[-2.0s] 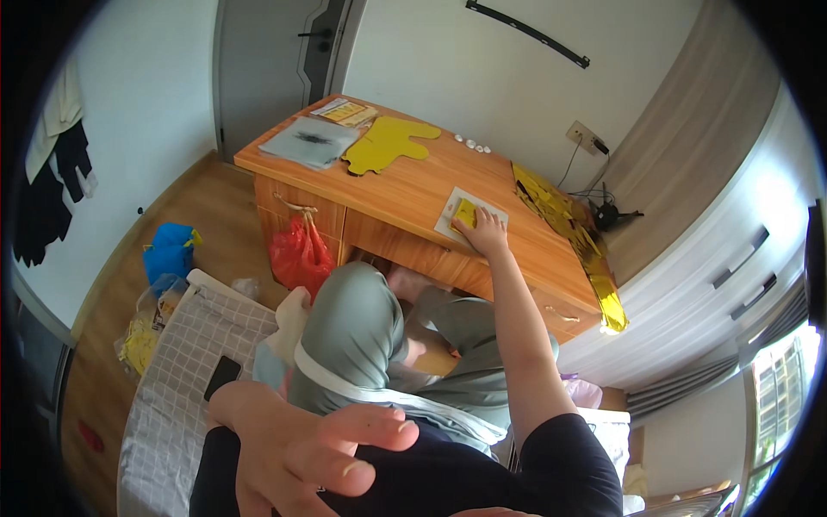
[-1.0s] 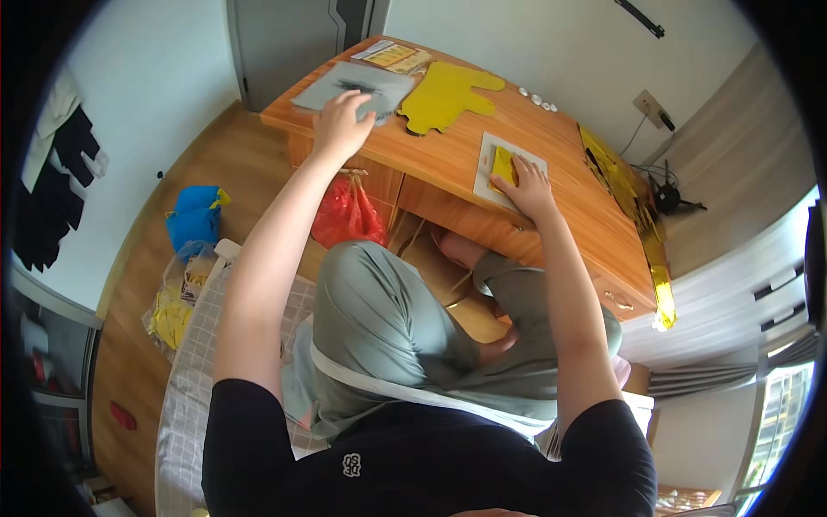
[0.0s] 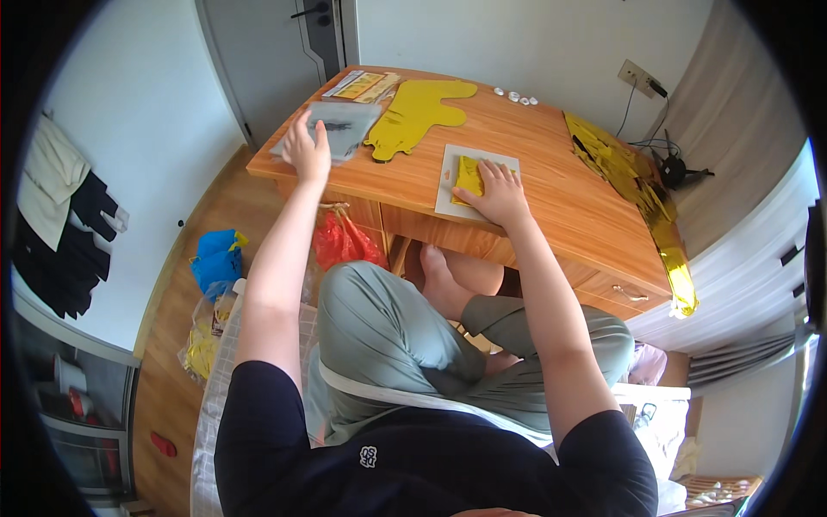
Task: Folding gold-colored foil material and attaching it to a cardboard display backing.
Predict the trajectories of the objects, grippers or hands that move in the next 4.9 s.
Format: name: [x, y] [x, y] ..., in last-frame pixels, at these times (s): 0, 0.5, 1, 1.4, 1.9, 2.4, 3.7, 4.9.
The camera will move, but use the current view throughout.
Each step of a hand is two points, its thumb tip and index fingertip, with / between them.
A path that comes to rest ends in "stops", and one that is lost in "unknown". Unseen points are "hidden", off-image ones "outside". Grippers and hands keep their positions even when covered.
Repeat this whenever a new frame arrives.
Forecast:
wooden desk: [481, 145] [481, 145] [481, 150] [481, 150] [501, 160] [510, 162] [510, 178] [512, 169]
left hand: [324, 121]/[309, 111] [427, 245]/[447, 243] [432, 240]/[456, 248] [432, 235]/[460, 234] [427, 236]/[458, 232] [416, 239]/[451, 238] [254, 146]/[255, 163] [252, 152]/[250, 163]

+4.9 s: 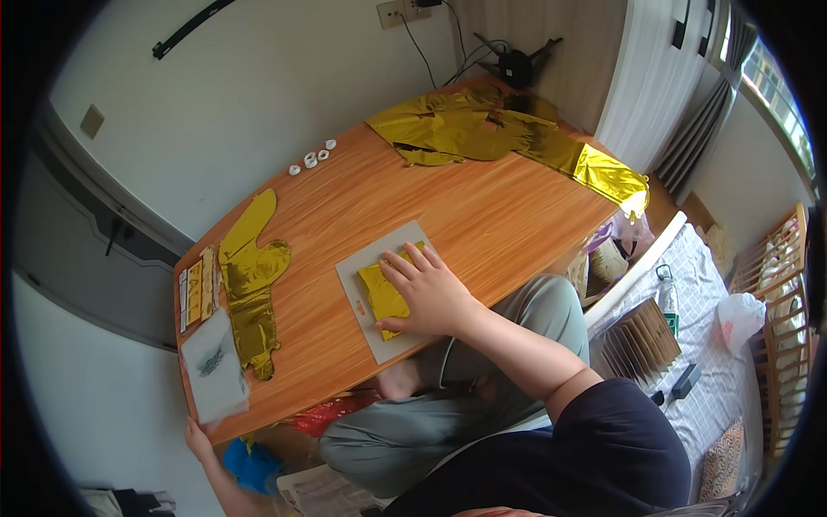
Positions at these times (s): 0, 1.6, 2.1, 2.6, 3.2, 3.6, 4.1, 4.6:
folded gold foil: [393, 288] [393, 288] [393, 288] [393, 288] [393, 288] [393, 288] [393, 288] [416, 274]
grey cardboard backing card: [392, 290] [392, 290] [392, 290] [392, 290] [392, 290] [392, 290] [392, 290] [412, 277]
clear plastic bag with printed warning: hidden [218, 363] [207, 370] [217, 372] [299, 337] [289, 331] [307, 336] [323, 332]
wooden desk: [368, 226] [349, 252] stops
left hand: [190, 411]/[198, 415] [226, 374]/[226, 367] [209, 384]/[204, 379] [201, 377]/[190, 367] [334, 331]/[323, 321] [343, 344]/[347, 326] [343, 355]/[351, 333] [402, 341]/[384, 294]
right hand: [381, 324]/[388, 261] [385, 304]/[385, 247] unknown

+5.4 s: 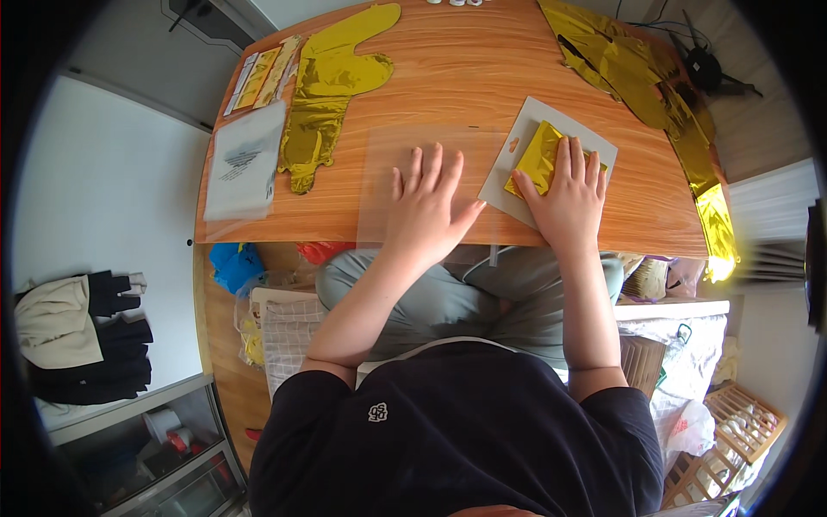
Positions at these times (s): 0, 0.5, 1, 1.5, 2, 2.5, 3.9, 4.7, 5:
clear plastic bag with printed warning: [426, 191] [439, 176] [432, 172] [444, 158] stops
clear plastic bag: hidden hidden hidden [275, 71] [279, 50] [257, 61] [256, 158] [244, 160] [237, 164]
left hand: [477, 204]/[456, 153] [488, 183]/[466, 138] [469, 173]/[464, 140] [501, 168]/[478, 128] [291, 54]/[272, 46] [260, 56]/[261, 61] [234, 166]/[214, 141] [245, 128]/[231, 102] [470, 192]/[459, 131]

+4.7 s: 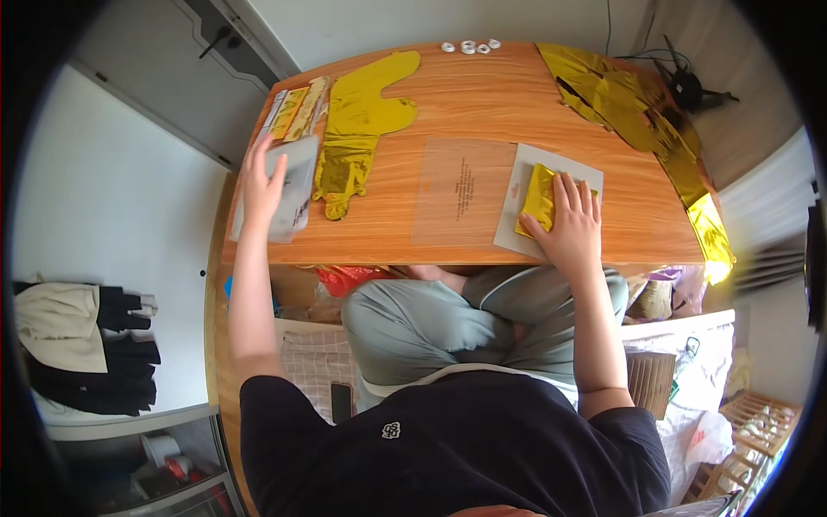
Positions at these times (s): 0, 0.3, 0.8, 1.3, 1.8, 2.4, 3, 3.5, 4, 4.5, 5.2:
folded gold foil: [556, 203] [556, 203] [556, 207] [555, 209] [554, 209] [537, 209] [545, 216] [543, 219] [544, 222] [546, 223] [554, 224]
grey cardboard backing card: [549, 203] [549, 203] [548, 206] [547, 208] [546, 207] [530, 207] [538, 214] [537, 215] [537, 220] [539, 220] [548, 219]
clear plastic bag with printed warning: [465, 191] [465, 191] [484, 190] [480, 195] [479, 194] [472, 196] [473, 196] [474, 195] stops
left hand: [281, 157]/[270, 131] [488, 222]/[477, 168] [490, 224]/[490, 169] [520, 217]/[514, 175] [516, 202]/[517, 172] [512, 220]/[514, 177] [513, 237]/[517, 180] [508, 249]/[520, 186] [507, 254]/[518, 191] [514, 258]/[518, 194] [523, 256]/[524, 185]
right hand: [527, 214]/[562, 175] [527, 215]/[564, 176] [525, 220]/[558, 174] [538, 209]/[543, 178] [539, 209]/[544, 178] [528, 205]/[538, 170] [538, 214]/[548, 180] [532, 217]/[545, 184] [532, 221]/[545, 186] [537, 222]/[552, 185] [541, 190]/[542, 178]

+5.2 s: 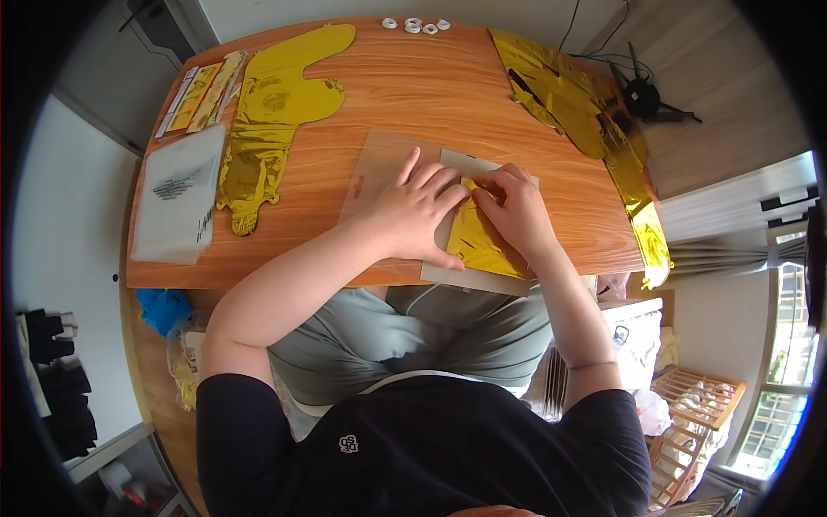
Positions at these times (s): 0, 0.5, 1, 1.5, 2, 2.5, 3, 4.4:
folded gold foil: [491, 230] [492, 229] [495, 230] [495, 230] [470, 244] [455, 237] [457, 236] [462, 232]
grey cardboard backing card: [483, 224] [481, 222] [484, 224] [480, 222] [455, 233] [446, 230] [450, 227] [451, 223]
clear plastic bag with printed warning: [401, 193] [401, 192] [401, 191] [402, 191] [410, 178] [415, 165] stops
left hand: [457, 267]/[461, 187] [457, 264]/[449, 172] unknown
right hand: [480, 194]/[481, 179] [473, 193]/[483, 183] [472, 186]/[478, 191] [475, 185]/[480, 181] [483, 215]/[481, 193] [473, 211]/[480, 192] [476, 203]/[490, 176] [483, 183]/[507, 163]

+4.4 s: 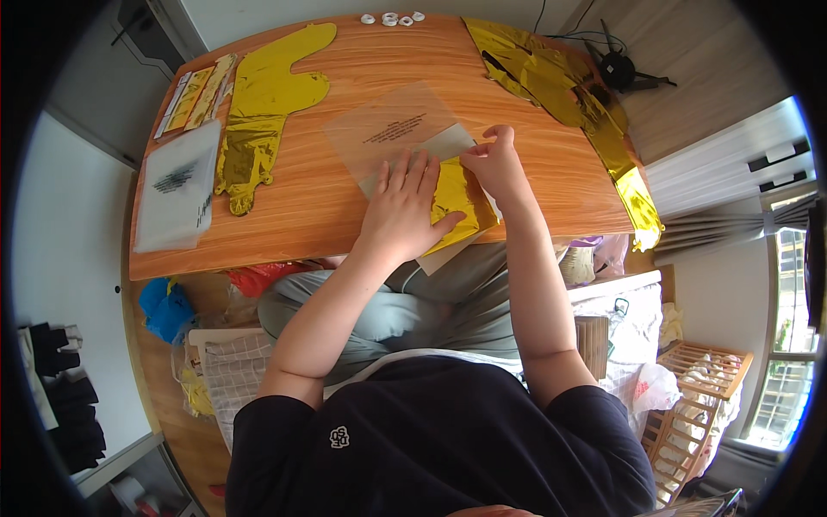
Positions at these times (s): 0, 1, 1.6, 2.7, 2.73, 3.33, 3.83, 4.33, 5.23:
folded gold foil: [448, 204] [445, 204] [445, 204] [459, 206] [460, 207] [456, 207] [438, 203] [426, 203] [414, 194]
grey cardboard backing card: [437, 196] [435, 198] [435, 198] [452, 200] [453, 201] [448, 200] [431, 198] [419, 198] [401, 194]
clear plastic bag with printed warning: [397, 140] [397, 140] [397, 140] [387, 151] [387, 153] [388, 167] [377, 184] stops
right hand: [464, 155]/[486, 135] [458, 192]/[456, 172] [457, 194]/[461, 164] [457, 213]/[463, 196] [457, 214]/[463, 196] [458, 219]/[465, 190] [443, 213]/[444, 184] [435, 209]/[441, 175] [413, 218]/[436, 168]

